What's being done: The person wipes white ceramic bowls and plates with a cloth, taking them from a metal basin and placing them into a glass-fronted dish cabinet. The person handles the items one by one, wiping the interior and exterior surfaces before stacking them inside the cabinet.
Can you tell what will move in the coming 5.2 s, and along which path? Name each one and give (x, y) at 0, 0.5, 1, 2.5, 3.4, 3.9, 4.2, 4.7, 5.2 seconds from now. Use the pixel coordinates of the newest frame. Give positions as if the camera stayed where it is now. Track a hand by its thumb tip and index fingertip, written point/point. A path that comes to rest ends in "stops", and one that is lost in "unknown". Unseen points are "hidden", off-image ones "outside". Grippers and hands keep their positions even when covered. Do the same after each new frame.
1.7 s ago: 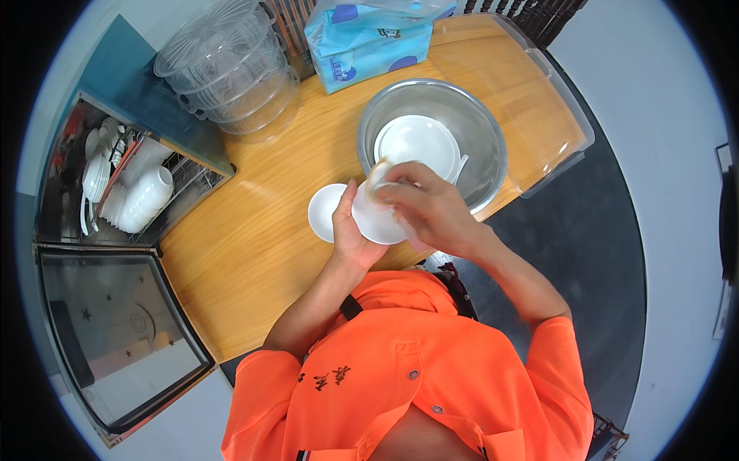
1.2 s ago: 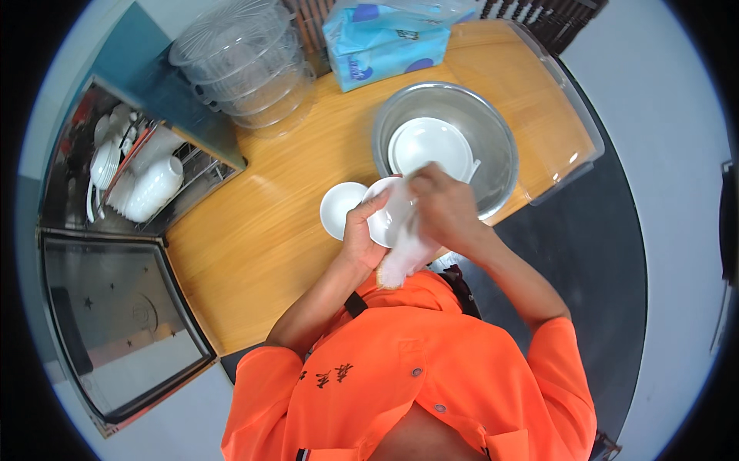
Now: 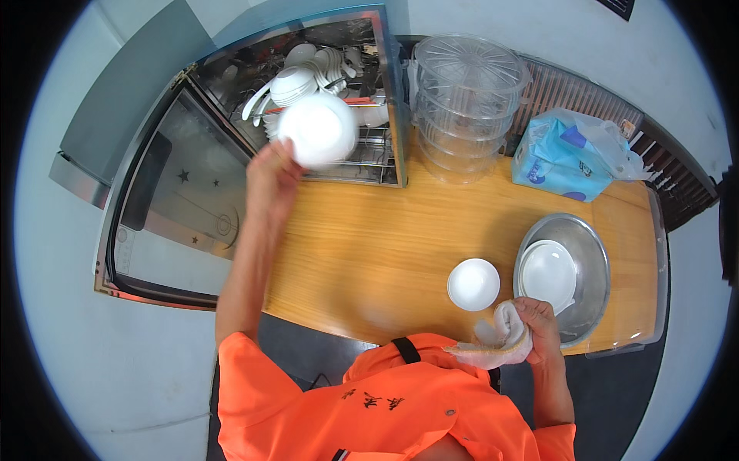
white wiping cloth: (499, 341) (477, 341) (482, 342) (506, 373) (514, 368) (548, 360) (568, 280) (497, 303) (509, 297)
shallow white ceramic dish: (318, 130) (288, 80) (291, 79) (297, 85) stops
white ceramic bowl: (473, 285) (473, 285) (473, 285) (473, 283) (533, 273) (560, 274) (539, 298) (542, 279) (538, 290)
left hand: (289, 142)/(291, 140) (266, 79)/(264, 81) (276, 73)/(268, 75) (452, 273)/(451, 256) (494, 263)/(510, 233) (530, 260)/(539, 241) (519, 263)/(535, 261) (505, 242)/(526, 257) (509, 243)/(526, 249)
right hand: (518, 303)/(507, 307) (499, 306)/(489, 315) (504, 310)/(497, 318) (529, 352)/(517, 351) (539, 345)/(526, 341) (579, 340)/(568, 331) (578, 282)/(582, 270) (506, 273)/(509, 260) (516, 266)/(525, 260)

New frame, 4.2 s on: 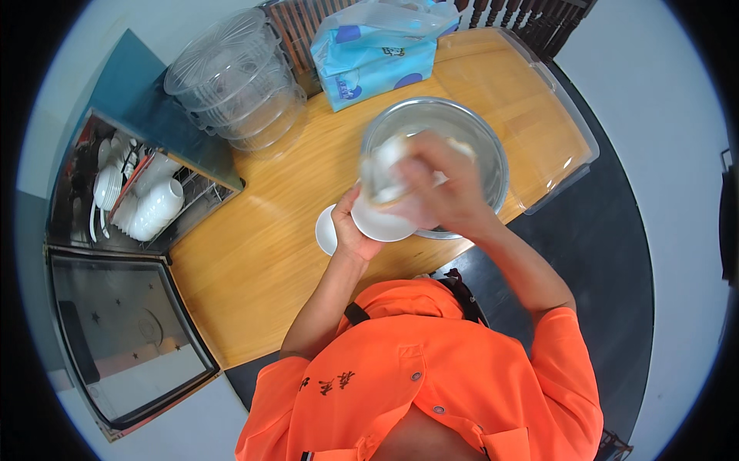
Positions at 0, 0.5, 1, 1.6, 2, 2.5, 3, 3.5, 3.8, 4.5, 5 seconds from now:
white wiping cloth: (395, 175) (362, 238) (368, 226) (384, 239) (370, 200) (426, 231) (351, 187) (381, 178) (375, 200) (421, 212) (483, 238)
white ceramic bowl: (385, 211) (365, 194) (367, 208) (359, 210) (385, 242) (387, 229) (363, 233) (381, 236) (350, 206) (238, 248) (229, 256)
left hand: (355, 187)/(379, 172) (325, 180)/(360, 177) (324, 179)/(356, 169) (342, 219)/(339, 174) (364, 227)/(372, 193) (374, 262)/(379, 255) (361, 243)/(363, 231) (340, 213)/(362, 205) (330, 209)/(344, 197) (255, 263)/(256, 263) (247, 271)/(243, 265)
right hand: (407, 169)/(405, 153) (349, 206)/(346, 192) (352, 193)/(356, 182) (388, 202)/(383, 188) (386, 207)/(370, 192) (399, 194)/(395, 180) (352, 224)/(340, 204) (386, 173)/(370, 184) (367, 237)/(375, 201) (457, 173)/(438, 155) (512, 197)/(491, 188)

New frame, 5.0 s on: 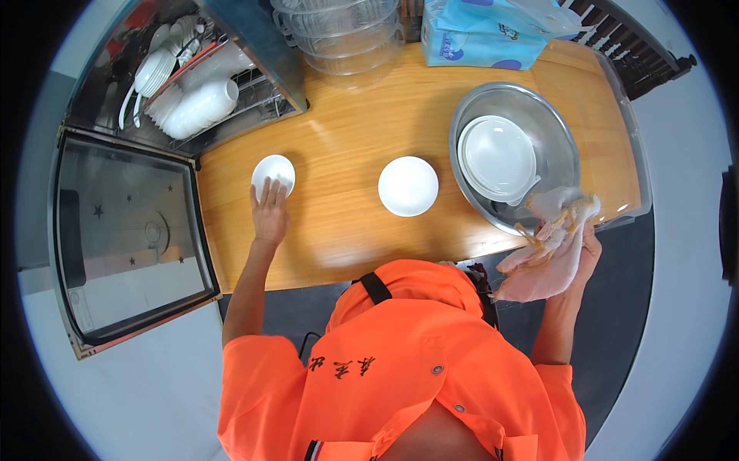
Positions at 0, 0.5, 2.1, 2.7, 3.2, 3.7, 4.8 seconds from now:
white wiping cloth: (548, 247) (540, 267) (476, 168) (459, 214) (479, 223) (530, 152) (480, 217)
white ceramic bowl: (408, 186) (416, 188) (515, 197) (503, 184) (508, 172) (494, 159) (294, 160)
left hand: (285, 198)/(282, 191) (380, 177)/(375, 171) (458, 143)/(480, 150) (451, 133)/(477, 145) (459, 139)/(469, 137) (473, 177)/(476, 160) (291, 159)/(284, 157)
right hand: (588, 219)/(572, 202) (570, 242)/(559, 230) (478, 202)/(473, 186) (464, 161)/(469, 156) (486, 163)/(487, 155) (520, 178)/(522, 146) (520, 169)/(495, 159)

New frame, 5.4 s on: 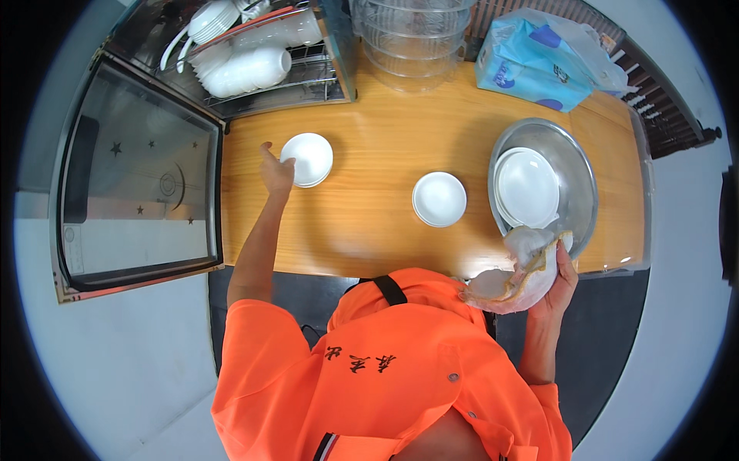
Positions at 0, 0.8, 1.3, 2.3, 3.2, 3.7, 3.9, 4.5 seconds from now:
white wiping cloth: (517, 277) (526, 298) (526, 293) (536, 273) (546, 208) (502, 261) (489, 244) (498, 244)
white ceramic bowl: (439, 198) (442, 198) (452, 186) (567, 201) (510, 229) (520, 229) (521, 222) (516, 216)
left hand: (291, 160)/(269, 144) (414, 183)/(410, 172) (414, 172)/(414, 166) (524, 179)/(546, 152) (483, 178)/(510, 192) (508, 189)/(517, 200) (506, 178)/(520, 198) (509, 175)/(515, 182)
right hand: (564, 244)/(550, 228) (563, 282)/(552, 266) (560, 279)/(548, 262) (560, 257)/(551, 250) (553, 219)/(556, 201) (498, 230)/(497, 224) (494, 217)/(499, 207) (508, 207)/(513, 197)

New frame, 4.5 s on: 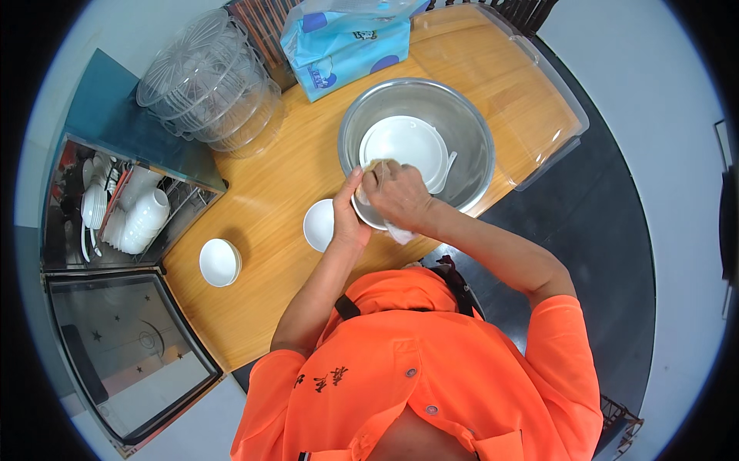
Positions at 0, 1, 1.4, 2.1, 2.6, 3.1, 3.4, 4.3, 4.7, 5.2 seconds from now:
white wiping cloth: (395, 228) (431, 204) (432, 175) (375, 169) (469, 179) (472, 184) (479, 194) (482, 217) (484, 211) (428, 172)
white ceramic bowl: (379, 199) (405, 199) (382, 177) (368, 198) (196, 256) (218, 260) stops
white ceramic bowl: (322, 225) (322, 225) (322, 225) (322, 225) (322, 225) (322, 225) (322, 225) (330, 174) (398, 147) (394, 204)
left hand: (353, 168)/(373, 164) (378, 231)/(394, 218) (367, 205)/(370, 195) (353, 192)/(361, 181) (216, 271)/(212, 264) (231, 281)/(232, 270) (234, 271)/(228, 258) (306, 193)/(301, 151) (366, 161)/(367, 117) (335, 190)/(373, 176)
right hand: (380, 191)/(378, 179) (417, 187)/(415, 184) (443, 141)/(426, 148) (397, 198)/(398, 171) (506, 158)/(487, 144) (510, 159)/(493, 144) (515, 169)/(501, 154) (515, 197)/(501, 186) (513, 189)/(501, 178) (423, 187)/(418, 179)

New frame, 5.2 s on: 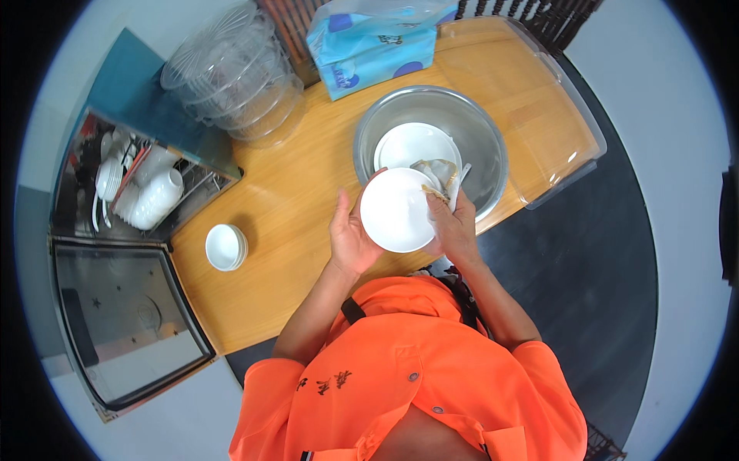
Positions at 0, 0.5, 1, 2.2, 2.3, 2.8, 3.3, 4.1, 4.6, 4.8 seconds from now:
white wiping cloth: (438, 181) (340, 196) (383, 216) (372, 154) (381, 144) (407, 225) (433, 219) (410, 163) (372, 174) (389, 199)
white ceramic bowl: (400, 210) (378, 227) (377, 216) (359, 202) (358, 195) (377, 203) (388, 221) (376, 196) (372, 208) (299, 219)
left hand: (343, 190)/(383, 180) (332, 200)/(366, 186) (350, 188)/(372, 180) (328, 178)/(351, 166) (316, 178)/(341, 165) (341, 194)/(356, 166) (360, 252)/(367, 247) (342, 199)/(356, 187) (350, 210)/(355, 203) (279, 244)/(276, 229)
right hand: (430, 196)/(427, 187) (386, 212)/(375, 187) (369, 220)/(369, 218) (370, 187)/(372, 179) (391, 171)/(395, 163) (402, 204)/(399, 202) (413, 193)/(416, 198) (418, 180)/(407, 167) (389, 188)/(383, 167) (399, 198)/(390, 187)

